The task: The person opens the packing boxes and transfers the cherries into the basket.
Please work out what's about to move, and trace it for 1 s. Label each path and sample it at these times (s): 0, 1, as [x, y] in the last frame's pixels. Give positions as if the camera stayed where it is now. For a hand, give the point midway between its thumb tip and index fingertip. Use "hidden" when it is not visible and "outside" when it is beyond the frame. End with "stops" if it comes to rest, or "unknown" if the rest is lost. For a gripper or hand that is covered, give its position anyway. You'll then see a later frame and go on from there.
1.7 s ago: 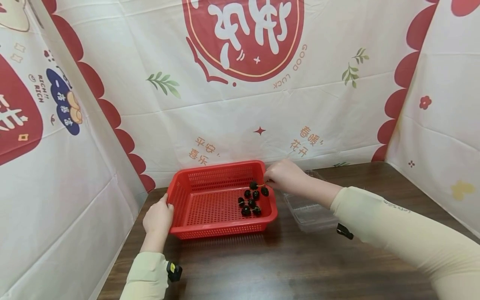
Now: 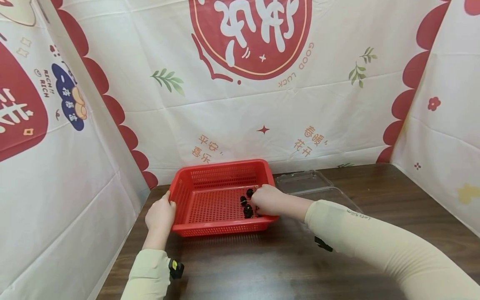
right hand: [265, 211] [267, 202]

